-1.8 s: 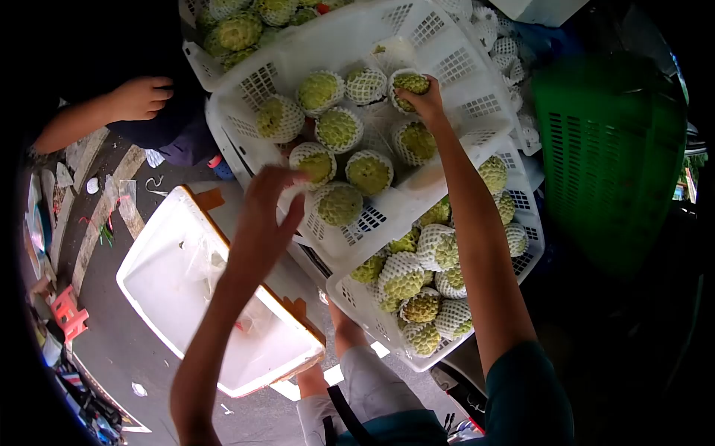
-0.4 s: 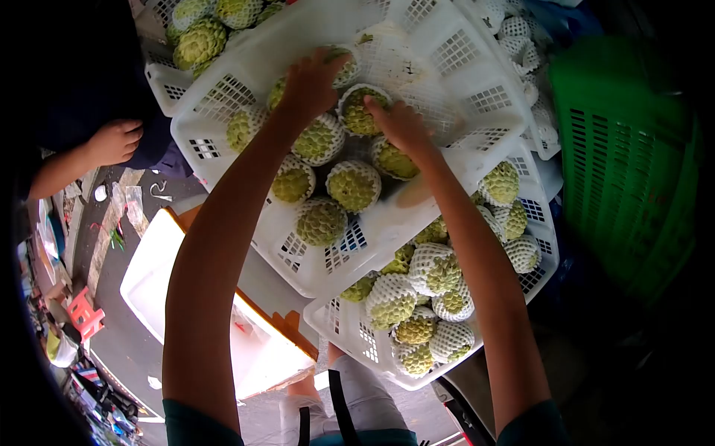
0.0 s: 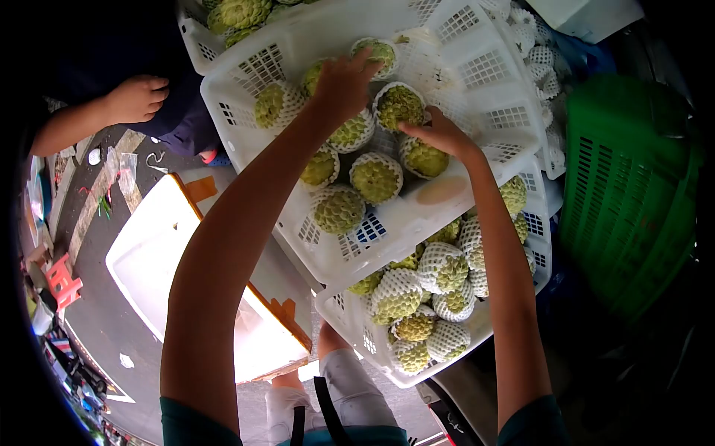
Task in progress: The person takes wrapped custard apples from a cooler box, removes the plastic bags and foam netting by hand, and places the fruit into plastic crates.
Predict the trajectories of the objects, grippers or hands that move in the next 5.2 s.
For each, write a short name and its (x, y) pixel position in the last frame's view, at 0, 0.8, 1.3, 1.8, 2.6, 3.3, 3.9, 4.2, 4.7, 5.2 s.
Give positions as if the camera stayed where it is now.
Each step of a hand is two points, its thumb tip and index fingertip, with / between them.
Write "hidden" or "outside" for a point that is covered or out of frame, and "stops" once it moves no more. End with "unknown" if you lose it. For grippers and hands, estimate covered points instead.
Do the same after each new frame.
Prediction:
left hand: (358, 90)/(380, 63) (134, 269)/(130, 257) (167, 328)/(157, 327) stops
right hand: (403, 120)/(426, 108) (333, 202)/(337, 174) (239, 303)/(228, 280) (235, 295)/(235, 286) (226, 230)/(227, 215) (238, 258)/(237, 248) (215, 243)/(214, 232) (212, 244)/(216, 243) (218, 270)/(222, 267) (212, 295)/(214, 293)

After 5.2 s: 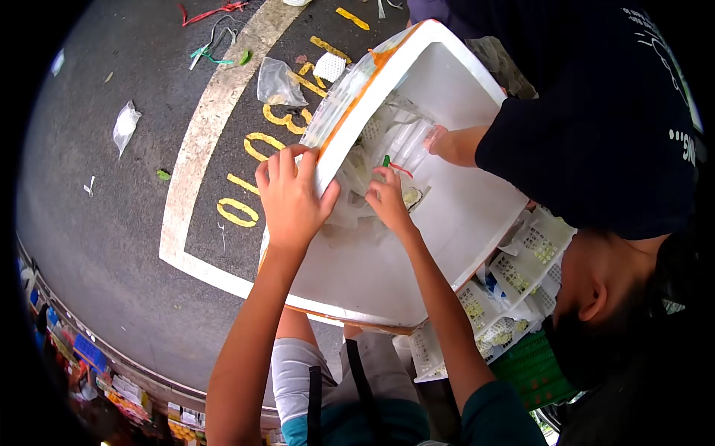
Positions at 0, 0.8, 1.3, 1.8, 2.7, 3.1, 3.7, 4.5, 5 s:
white foam cooler box: (394, 184) (393, 187) (400, 194) (395, 191) (399, 181) (417, 190) (411, 186) (403, 188) (410, 195)
custard apple in foam net: hidden hidden hidden hidden hidden (393, 192) (409, 159) (416, 165) (350, 220)
clear plastic bag: hidden hidden hidden hidden hidden (396, 188) (419, 154) (422, 160) (360, 211)
right hand: (368, 192)/(375, 194) (429, 167)/(452, 165) (421, 170)/(427, 164) (424, 165)/(432, 161) (366, 163)/(370, 161) (423, 188)/(426, 186) (436, 149)/(439, 148) (434, 182)/(436, 181) (378, 221)/(383, 221)

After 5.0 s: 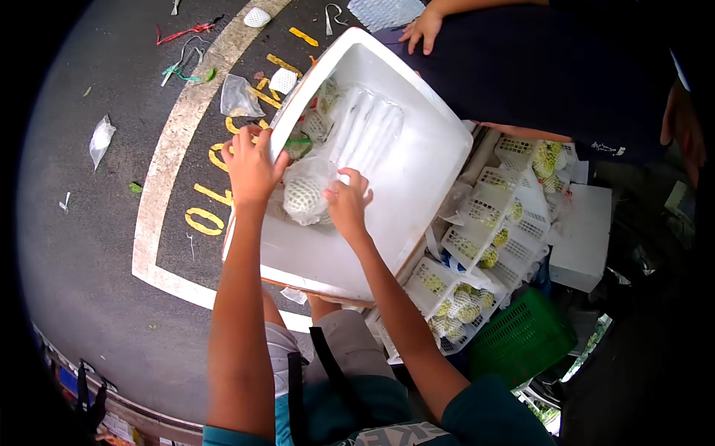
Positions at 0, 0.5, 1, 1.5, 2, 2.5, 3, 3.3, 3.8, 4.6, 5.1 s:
custard apple in foam net: (302, 197) (320, 177) (325, 212) (351, 209) (371, 259) (387, 345) (474, 425) (420, 418) outside (241, 393) (288, 320)
clear plastic bag: (309, 187) (330, 168) (326, 204) (354, 209) (374, 255) (390, 352) outside (414, 445) outside (253, 430) (288, 339)
thin clear plastic strip: hidden hidden hidden hidden hidden (459, 326) (473, 440) (422, 443) outside (569, 252) hidden
left hand: (281, 151)/(267, 131) (281, 150)/(266, 133) (283, 149)/(267, 131) (285, 147)/(268, 123) (321, 300)/(317, 287) (365, 320)/(393, 305) outside/(478, 395) outside/(458, 391) outside/(483, 425) (190, 422)/(280, 397) (258, 343)/(270, 278)
right hand: (325, 195)/(330, 195) (350, 178)/(352, 179) (343, 223)/(350, 223) (366, 225)/(374, 225) (391, 265)/(395, 268) (421, 390)/(419, 391) (532, 416)/(530, 399) outside/(542, 441) unknown

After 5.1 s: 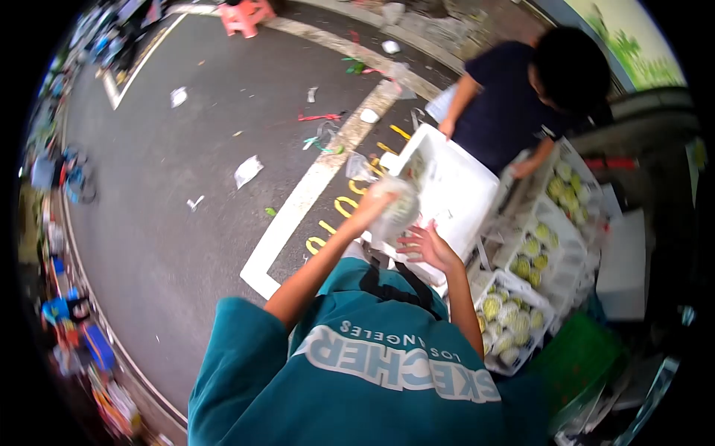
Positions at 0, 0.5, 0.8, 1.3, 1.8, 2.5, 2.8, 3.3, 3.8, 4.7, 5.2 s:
custard apple in foam net: (393, 206) (417, 221) (432, 231) (459, 248) (489, 265) (485, 311) (506, 316) (490, 308) (485, 287) (438, 239) (407, 200)
clear plastic bag: (392, 211) (414, 223) (429, 230) (454, 245) (483, 256) (483, 306) (494, 317) (480, 285) (464, 267) (464, 259) (427, 231)
left hand: (387, 189)/(390, 190) (473, 237)/(480, 207) (488, 227)/(492, 206) (459, 224)/(455, 224) (496, 224)/(489, 231) (525, 295)/(517, 295) (527, 325)/(521, 317) (504, 250)/(504, 259) (465, 235)/(465, 243) (436, 218)/(443, 222) (381, 174)/(414, 182)
right hand: (432, 219)/(404, 229) (484, 231)/(449, 224) (517, 237)/(472, 225) (476, 241)/(456, 225) (500, 274)/(483, 248) (488, 306)/(472, 275) (506, 324)/(491, 281) (500, 314)/(486, 270) (514, 311)/(500, 272) (482, 256)/(476, 264) (439, 250)/(455, 235)

